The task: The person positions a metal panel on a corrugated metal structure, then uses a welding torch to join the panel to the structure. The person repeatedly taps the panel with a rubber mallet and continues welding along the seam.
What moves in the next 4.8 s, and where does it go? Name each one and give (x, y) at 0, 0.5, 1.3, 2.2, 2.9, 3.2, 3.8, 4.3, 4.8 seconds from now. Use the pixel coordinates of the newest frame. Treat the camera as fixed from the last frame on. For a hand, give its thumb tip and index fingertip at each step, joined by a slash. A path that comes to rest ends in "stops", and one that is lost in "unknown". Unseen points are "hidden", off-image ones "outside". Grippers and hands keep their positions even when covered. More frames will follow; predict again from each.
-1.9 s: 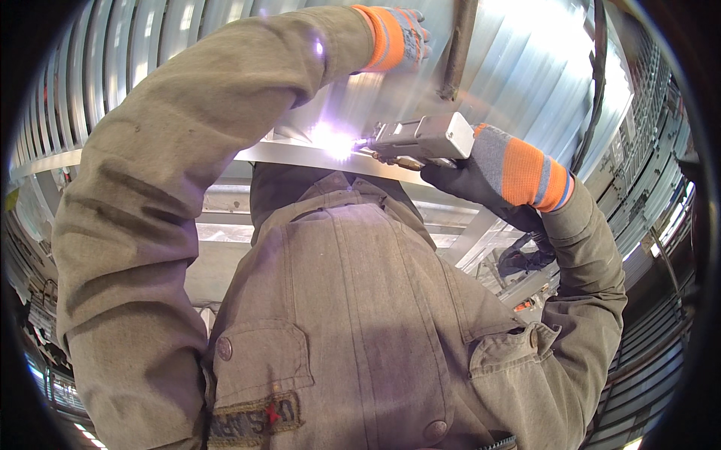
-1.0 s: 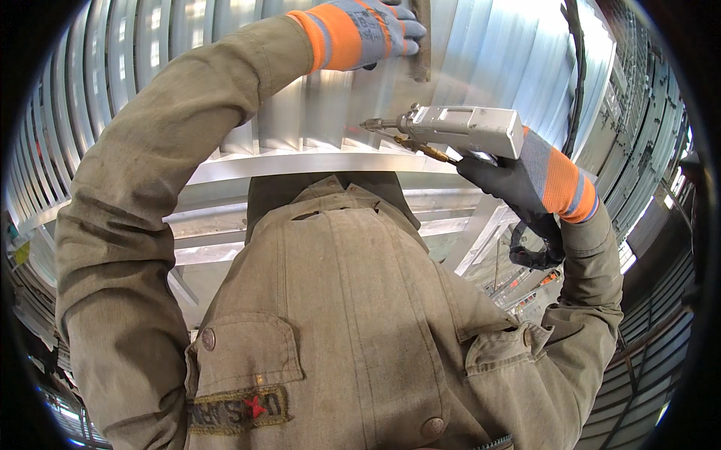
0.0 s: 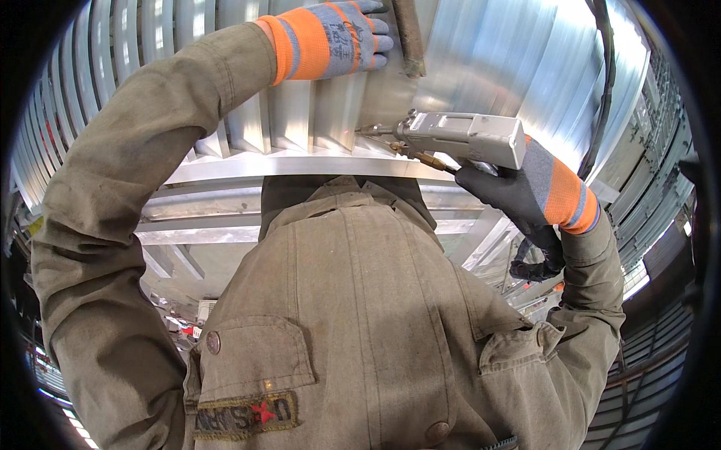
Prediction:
handheld laser welding torch: (462, 137) (459, 138) (397, 126) (370, 124) (372, 123) (382, 125) (399, 130) (416, 138) (461, 140)
left hand: (358, 61)/(369, 60) (367, 57)/(381, 56) (374, 59)/(387, 56) (398, 57)/(406, 55) (401, 56)/(409, 57) (401, 57)/(409, 58) (395, 56)/(400, 57) (388, 55)/(396, 53) (409, 73)/(420, 74)
right hand: (463, 182)/(448, 148) (459, 183)/(443, 146) (406, 168)/(389, 145) (390, 160)/(361, 137) (396, 159)/(370, 139) (401, 154)/(363, 142) (414, 160)/(378, 146) (422, 170)/(386, 150) (459, 179)/(437, 146)

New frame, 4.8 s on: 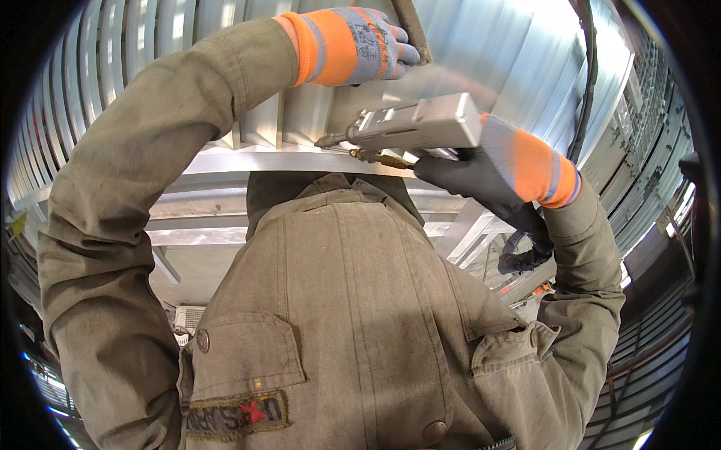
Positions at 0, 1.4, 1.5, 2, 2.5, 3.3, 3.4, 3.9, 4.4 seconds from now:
handheld laser welding torch: (417, 126) (579, 111) (561, 76) (544, 52) (540, 63) stops
orange rubber mallet: (410, 22) (410, 22) (410, 22) (410, 22) outside (436, 155) (434, 151) (427, 151) (413, 160)
left hand: (376, 69)/(388, 71) (375, 71)/(380, 71) (379, 75)/(383, 73) (381, 74)/(383, 74) (402, 77)/(417, 54) (374, 70)/(390, 73) (375, 68)/(394, 72) (373, 73)/(390, 76) (368, 75)/(382, 77)
right hand: (419, 169)/(399, 138) (539, 120)/(550, 107) (517, 84)/(550, 76) (487, 55)/(516, 53) outside (435, 188)/(442, 161) (428, 188)/(437, 161) (423, 186)/(434, 159) (415, 194)/(420, 172)

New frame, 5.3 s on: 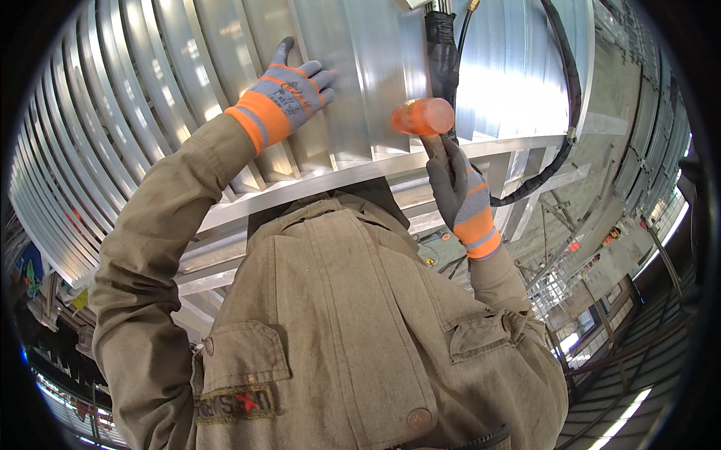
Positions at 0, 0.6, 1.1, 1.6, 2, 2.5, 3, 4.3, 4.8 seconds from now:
handheld laser welding torch: (439, 17) (439, 17) (439, 17) outside (424, 1) outside (493, 70) (281, 160) (265, 165)
orange rubber mallet: (428, 130) (526, 31) (517, 15) (513, 20) stops
left hand: (301, 97)/(318, 92) (297, 98)/(309, 98) (305, 102)/(313, 99) (332, 74)/(351, 68) (350, 77)/(361, 80) (351, 77)/(363, 77) (349, 76)/(364, 75) (359, 69)/(370, 68) (364, 68)/(374, 68)
right hand: (434, 162)/(443, 139) (518, 52)/(528, 50) (483, 40)/(503, 25) (412, 33)/(453, 19) (417, 29)/(457, 25) (438, 33)/(465, 26) (531, 148)/(540, 99) (354, 180)/(339, 156) (339, 183)/(329, 161)

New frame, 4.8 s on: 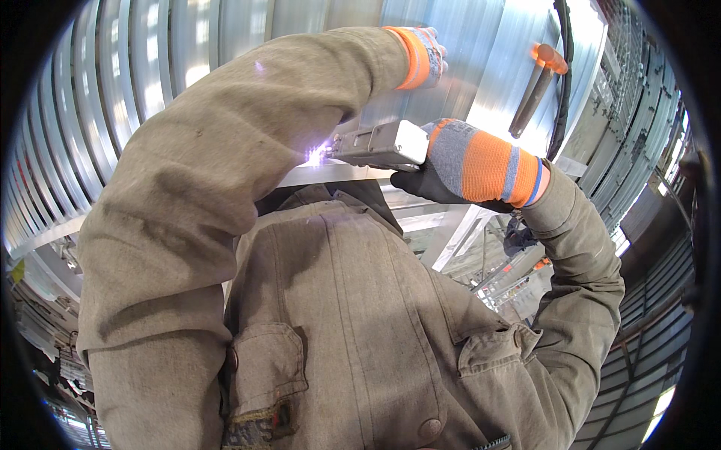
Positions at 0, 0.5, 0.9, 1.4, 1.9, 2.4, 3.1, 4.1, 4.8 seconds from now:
handheld laser welding torch: (379, 145) (381, 143) (389, 146) (400, 147) (415, 147) (467, 147) (452, 138) (426, 132) (431, 130)
right hand: (392, 181)/(378, 156) (401, 182)/(382, 156) (411, 180)/(391, 155) (416, 180)/(400, 159) (431, 179)/(411, 156) (467, 185)/(447, 152) (459, 169)/(441, 146) (433, 161)/(412, 144) (443, 164)/(425, 140)

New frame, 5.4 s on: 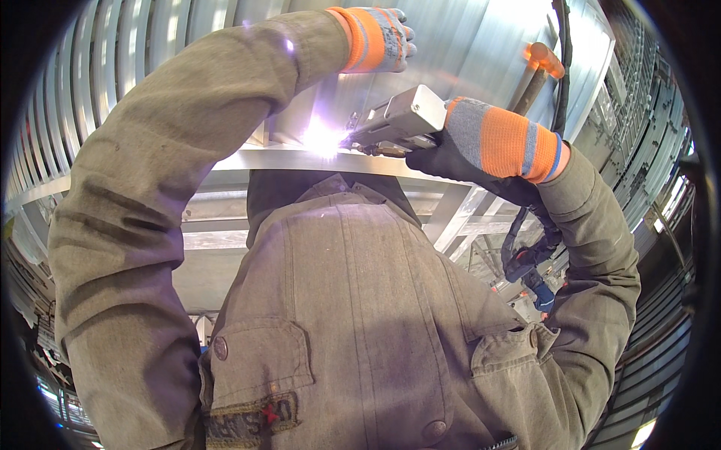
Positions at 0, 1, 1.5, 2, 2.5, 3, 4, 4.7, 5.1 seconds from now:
handheld laser welding torch: (400, 120) (436, 134) (493, 140) (500, 144) (507, 156) (503, 94) (480, 73) stops
orange rubber mallet: (539, 78) (539, 78) (539, 78) (539, 78) (539, 78) (539, 78) (534, 80) (440, 170) (425, 171)
left hand: (377, 63)/(377, 63) (412, 71)/(412, 72) (387, 72)/(401, 77) (387, 83)/(403, 79) (379, 83)/(401, 79) (374, 73)/(402, 78) (374, 78)/(404, 79) (395, 82)/(407, 86) (393, 81)/(407, 85)
right hand: (409, 159)/(399, 139) (440, 173)/(417, 142) (492, 178)/(477, 143) (497, 182)/(483, 149) (502, 193)/(493, 159) (471, 122)/(517, 99) (513, 82)/(529, 90) (437, 204)/(438, 179) (428, 201)/(422, 186)

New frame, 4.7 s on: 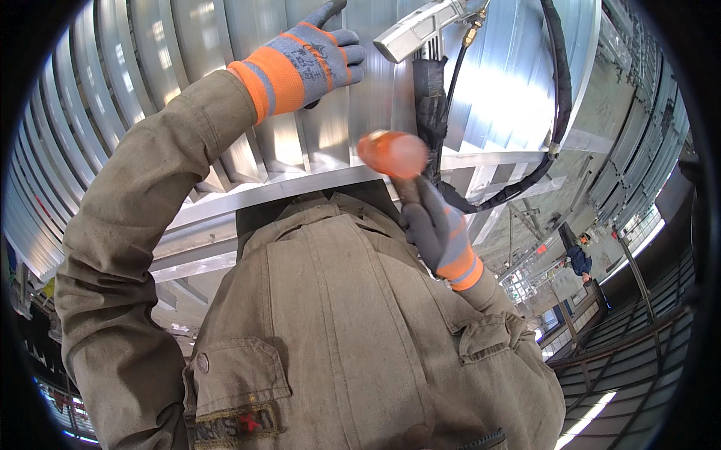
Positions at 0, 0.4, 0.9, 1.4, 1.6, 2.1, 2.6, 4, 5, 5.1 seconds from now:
orange rubber mallet: (400, 171) (387, 173) (387, 171) (394, 169) (397, 173) (397, 154) (387, 157) (517, 113) (585, 31) (585, 31)
left hand: (330, 81)/(346, 79) (328, 81)/(345, 79) (319, 84)/(348, 75) (307, 88)/(342, 74) (304, 86)/(344, 72) (299, 79)/(338, 69) (298, 83)/(336, 66) (371, 110)/(376, 107) (356, 104)/(379, 89) (353, 101)/(374, 88)
right hand: (410, 207)/(410, 175) (403, 203)/(397, 184) (397, 203)/(393, 175) (402, 203)/(402, 176) (404, 208)/(407, 178) (398, 180)/(388, 167) (388, 190)/(384, 168) (496, 141)/(502, 123) (445, 85)/(476, 45) (405, 88)/(444, 44)

